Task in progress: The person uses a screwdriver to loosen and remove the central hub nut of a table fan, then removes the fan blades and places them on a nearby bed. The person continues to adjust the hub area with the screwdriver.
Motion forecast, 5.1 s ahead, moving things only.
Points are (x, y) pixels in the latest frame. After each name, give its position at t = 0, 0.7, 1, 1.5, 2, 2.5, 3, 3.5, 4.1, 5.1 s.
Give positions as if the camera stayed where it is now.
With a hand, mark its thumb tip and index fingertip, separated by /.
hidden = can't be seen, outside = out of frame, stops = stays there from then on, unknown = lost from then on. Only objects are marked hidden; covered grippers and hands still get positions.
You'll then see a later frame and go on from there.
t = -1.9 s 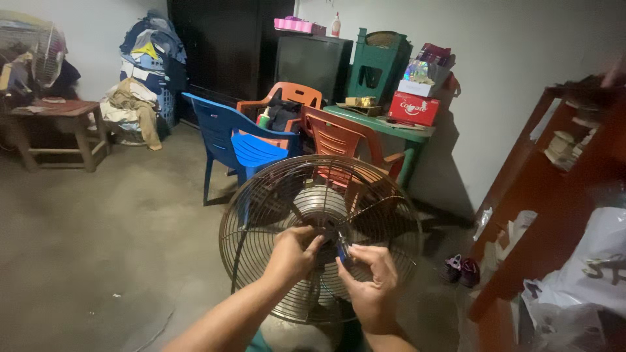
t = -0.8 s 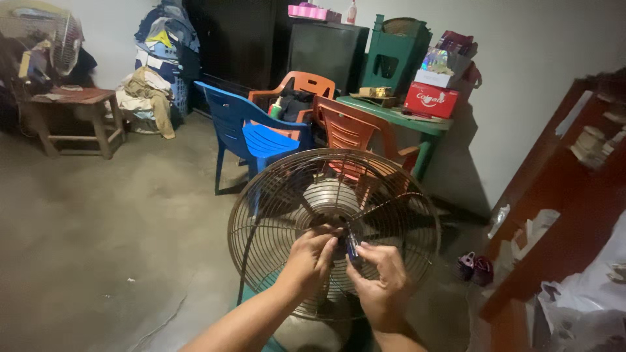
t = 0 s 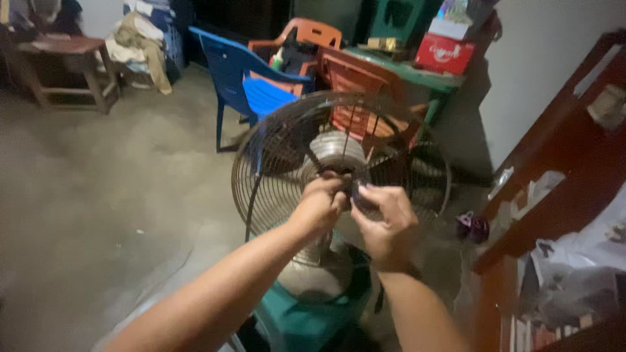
left hand: (343, 193)/(350, 182) (340, 196)/(346, 180) (338, 194)/(346, 182) (351, 178)/(351, 194) (351, 176)/(351, 196) (351, 173)/(350, 197) (353, 176)/(346, 196) (353, 176)/(348, 198) (357, 180)/(347, 200) (351, 179)/(349, 196)

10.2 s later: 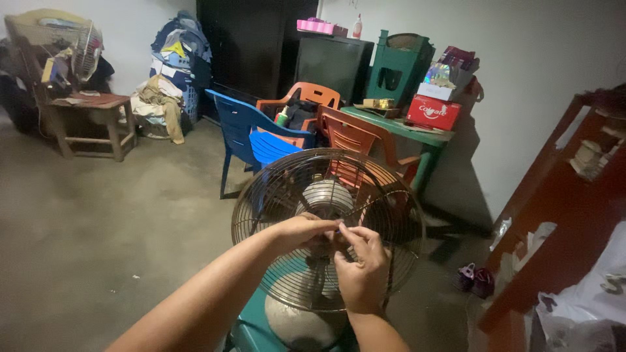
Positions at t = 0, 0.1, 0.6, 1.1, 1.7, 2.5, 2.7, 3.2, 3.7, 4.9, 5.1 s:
left hand: (337, 220)/(336, 240) (338, 222)/(334, 241) (336, 221)/(335, 237) (338, 223)/(342, 233) (338, 221)/(338, 238) (337, 221)/(338, 237) (342, 223)/(336, 242) (334, 223)/(335, 240) (339, 221)/(331, 241) (336, 218)/(329, 218) (337, 217)/(332, 217)
right hand: (339, 253)/(343, 227) (339, 253)/(342, 226) (335, 250)/(347, 232) (342, 260)/(342, 231) (338, 252)/(348, 233) (341, 253)/(347, 232) (345, 257)/(346, 229) (339, 251)/(348, 233) (343, 258)/(346, 235) (338, 260)/(345, 239) (339, 261)/(344, 240)

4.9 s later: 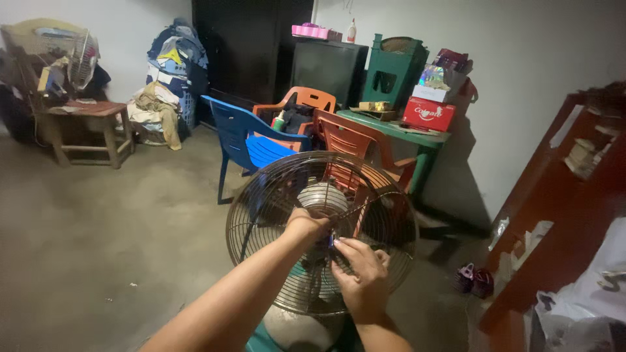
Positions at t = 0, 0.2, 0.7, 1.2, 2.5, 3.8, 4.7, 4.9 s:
left hand: (331, 221)/(324, 221) (332, 219)/(327, 219) (331, 218)/(324, 223) (332, 220)/(330, 225) (333, 228)/(333, 225) (342, 229)/(332, 242) (340, 226)/(331, 240) (337, 226)/(333, 238)
right hand: (333, 263)/(339, 242) (334, 264)/(338, 243) (334, 266)/(339, 246) (333, 272)/(340, 251) (340, 259)/(351, 241) (342, 257)/(345, 235) (339, 252)/(350, 237) (339, 254)/(351, 235)

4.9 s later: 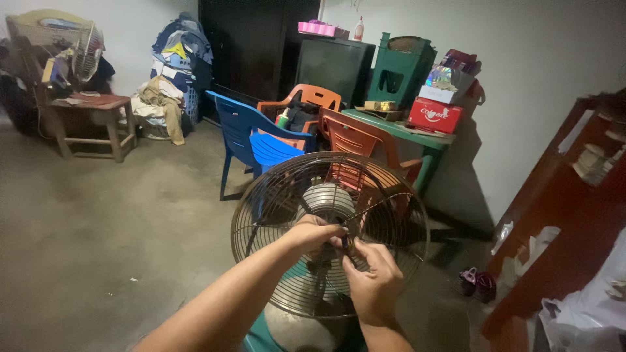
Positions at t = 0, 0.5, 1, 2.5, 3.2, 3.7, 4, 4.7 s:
left hand: (343, 228)/(338, 240) (350, 232)/(338, 245) (351, 229)/(338, 244) (349, 233)/(336, 242) (329, 235)/(322, 231) (331, 241)/(327, 238) (331, 240)/(329, 238) (335, 224)/(337, 246)
right hand: (345, 257)/(357, 238) (346, 260)/(352, 240) (348, 264)/(345, 241) (343, 260)/(354, 243) (338, 253)/(352, 241) (341, 257)/(348, 237) (345, 262)/(346, 240) (352, 254)/(340, 239)

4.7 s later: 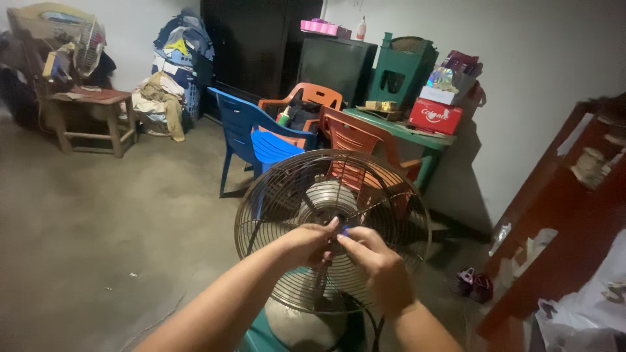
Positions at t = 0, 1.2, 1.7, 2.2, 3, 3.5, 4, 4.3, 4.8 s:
right hand: (354, 250)/(342, 235) (342, 255)/(346, 231) (337, 250)/(349, 236) (337, 254)/(341, 232) (340, 255)/(347, 230) (335, 249)/(348, 237) (336, 254)/(343, 231) (328, 251)/(348, 231) (331, 246)/(345, 232)

